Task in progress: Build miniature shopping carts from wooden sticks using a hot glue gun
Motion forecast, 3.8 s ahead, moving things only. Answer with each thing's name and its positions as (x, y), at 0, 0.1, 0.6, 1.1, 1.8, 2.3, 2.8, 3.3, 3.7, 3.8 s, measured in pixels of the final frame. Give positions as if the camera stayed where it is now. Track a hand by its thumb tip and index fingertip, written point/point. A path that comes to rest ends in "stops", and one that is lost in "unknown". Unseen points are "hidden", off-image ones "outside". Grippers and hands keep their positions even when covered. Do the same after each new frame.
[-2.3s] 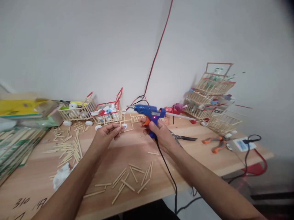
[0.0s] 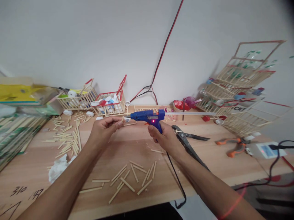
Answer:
short wooden stick: (123, 120) (123, 120) (123, 120) (123, 120) (122, 120) (124, 121) (112, 115) (115, 117) stops
left hand: (124, 122)/(124, 121) (124, 122)/(125, 121) (124, 122)/(125, 121) (125, 122)/(125, 121) (123, 122)/(123, 120) (126, 124)/(124, 123) (114, 117)/(113, 118) stops
right hand: (148, 125)/(149, 129) (148, 124)/(149, 129) (148, 124)/(150, 129) (146, 127)/(147, 129) (148, 125)/(150, 130) (151, 123)/(151, 127) (146, 129)/(143, 128) (144, 130)/(141, 129) stops

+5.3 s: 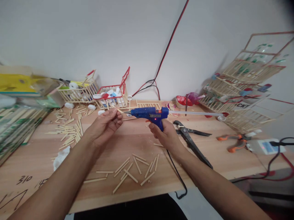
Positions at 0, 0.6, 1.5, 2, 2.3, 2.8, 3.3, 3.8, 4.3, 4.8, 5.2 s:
blue hot glue gun: (151, 114) (150, 114) (186, 104) (242, 130) (246, 140) (242, 140) (241, 141) (244, 141) stops
short wooden stick: (119, 111) (118, 110) (122, 114) (121, 112) (123, 114) (126, 115) (130, 120) (137, 119) (132, 121) (133, 131) (133, 130)
left hand: (119, 109)/(118, 112) (119, 109)/(117, 111) (123, 112)/(120, 113) (122, 113)/(119, 111) (123, 112)/(120, 110) (126, 116)/(123, 113) (131, 118)/(127, 121) (134, 122)/(131, 124) (132, 123)/(131, 125) (135, 131)/(130, 135) (136, 128)/(130, 134)
right hand: (149, 123)/(148, 126) (148, 123)/(147, 124) (193, 103)/(182, 111) (242, 137)/(239, 135) (243, 144)/(239, 147) (246, 143)/(244, 158) (253, 141)/(259, 151) (145, 121)/(143, 122) (132, 122)/(133, 123) (132, 128)/(134, 128) (133, 127)/(134, 127)

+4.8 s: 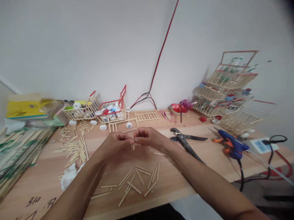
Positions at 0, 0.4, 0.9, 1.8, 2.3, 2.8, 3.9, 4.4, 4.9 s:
short wooden stick: (134, 143) (133, 142) (140, 132) (140, 128) (137, 128) (137, 130) (132, 132) stops
partly runged wooden stick frame: (124, 126) (124, 126) (125, 127) (125, 128) (131, 128) (134, 130) (136, 131) stops
left hand: (136, 143)/(131, 147) (136, 140)/(131, 146) (114, 124)/(114, 126) (117, 128)/(113, 131) (122, 127)/(119, 128) (127, 130)/(124, 131) (128, 131)/(126, 132) stops
right hand: (132, 141)/(135, 140) (133, 140)/(134, 140) (138, 130)/(142, 134) (140, 125)/(142, 128) (138, 127)/(138, 128) (137, 128)/(138, 129) (135, 129)/(136, 131) stops

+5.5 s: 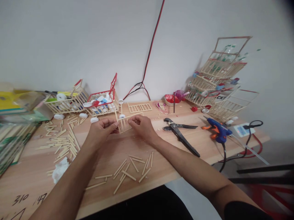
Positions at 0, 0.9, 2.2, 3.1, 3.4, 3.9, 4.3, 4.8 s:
short wooden stick: (124, 123) (125, 123) (126, 120) (118, 117) (115, 118) (113, 119) stops
partly runged wooden stick frame: (130, 122) (130, 122) (130, 119) (124, 115) (120, 117) stops
left hand: (121, 123)/(119, 125) (120, 123)/(119, 124) (119, 121)/(117, 120) (108, 117)/(104, 116) (106, 117)/(103, 117) (105, 118)/(102, 118) (105, 117)/(102, 118) (102, 120)/(102, 117)
right hand: (129, 121)/(129, 123) (129, 120)/(129, 122) (131, 118)/(132, 122) (143, 109)/(141, 116) (135, 117)/(132, 116) (135, 119)/(131, 120) (134, 120)/(135, 123) (134, 121)/(137, 123)

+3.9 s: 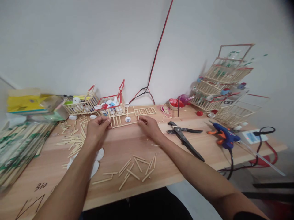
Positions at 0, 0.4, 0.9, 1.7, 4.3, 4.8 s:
left hand: (113, 120)/(110, 120) (113, 119)/(110, 120) (110, 121)/(110, 118) (96, 115)/(101, 112) unknown
right hand: (140, 122)/(137, 122) (139, 123)/(139, 125) (139, 123)/(141, 125) (147, 115)/(144, 115) (124, 118)/(124, 121) (125, 119)/(124, 121)

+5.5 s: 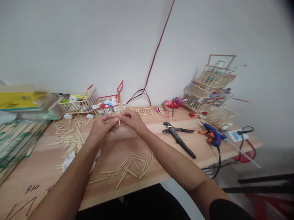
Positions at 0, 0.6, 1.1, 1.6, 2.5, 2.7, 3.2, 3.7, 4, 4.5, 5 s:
blue hot glue gun: (215, 134) (217, 133) (217, 133) (208, 118) (146, 116) (145, 116) (144, 116) (145, 116) (145, 116) (145, 115) (144, 118)
short wooden stick: (119, 120) (123, 122) (128, 121) (127, 124) (122, 119) (122, 119) (121, 119) (122, 119) (121, 119) (122, 119) (115, 117)
left hand: (119, 119)/(117, 118) (127, 122)/(124, 120) (133, 125)/(129, 122) (131, 125)/(130, 123) (123, 120)/(121, 119) (123, 121)/(121, 119) (122, 121)/(121, 119) (123, 121)/(121, 120) (122, 121)/(121, 119) (123, 121)/(122, 119) (117, 116)/(115, 116)
right hand: (119, 116)/(119, 119) (221, 126)/(216, 130) (216, 135)/(218, 143) (205, 123)/(198, 126) (146, 122)/(144, 127) (146, 122)/(144, 128) (145, 122)/(143, 127) (145, 121)/(143, 126) (145, 122)/(143, 127) (145, 121)/(144, 127) (144, 124)/(141, 128)

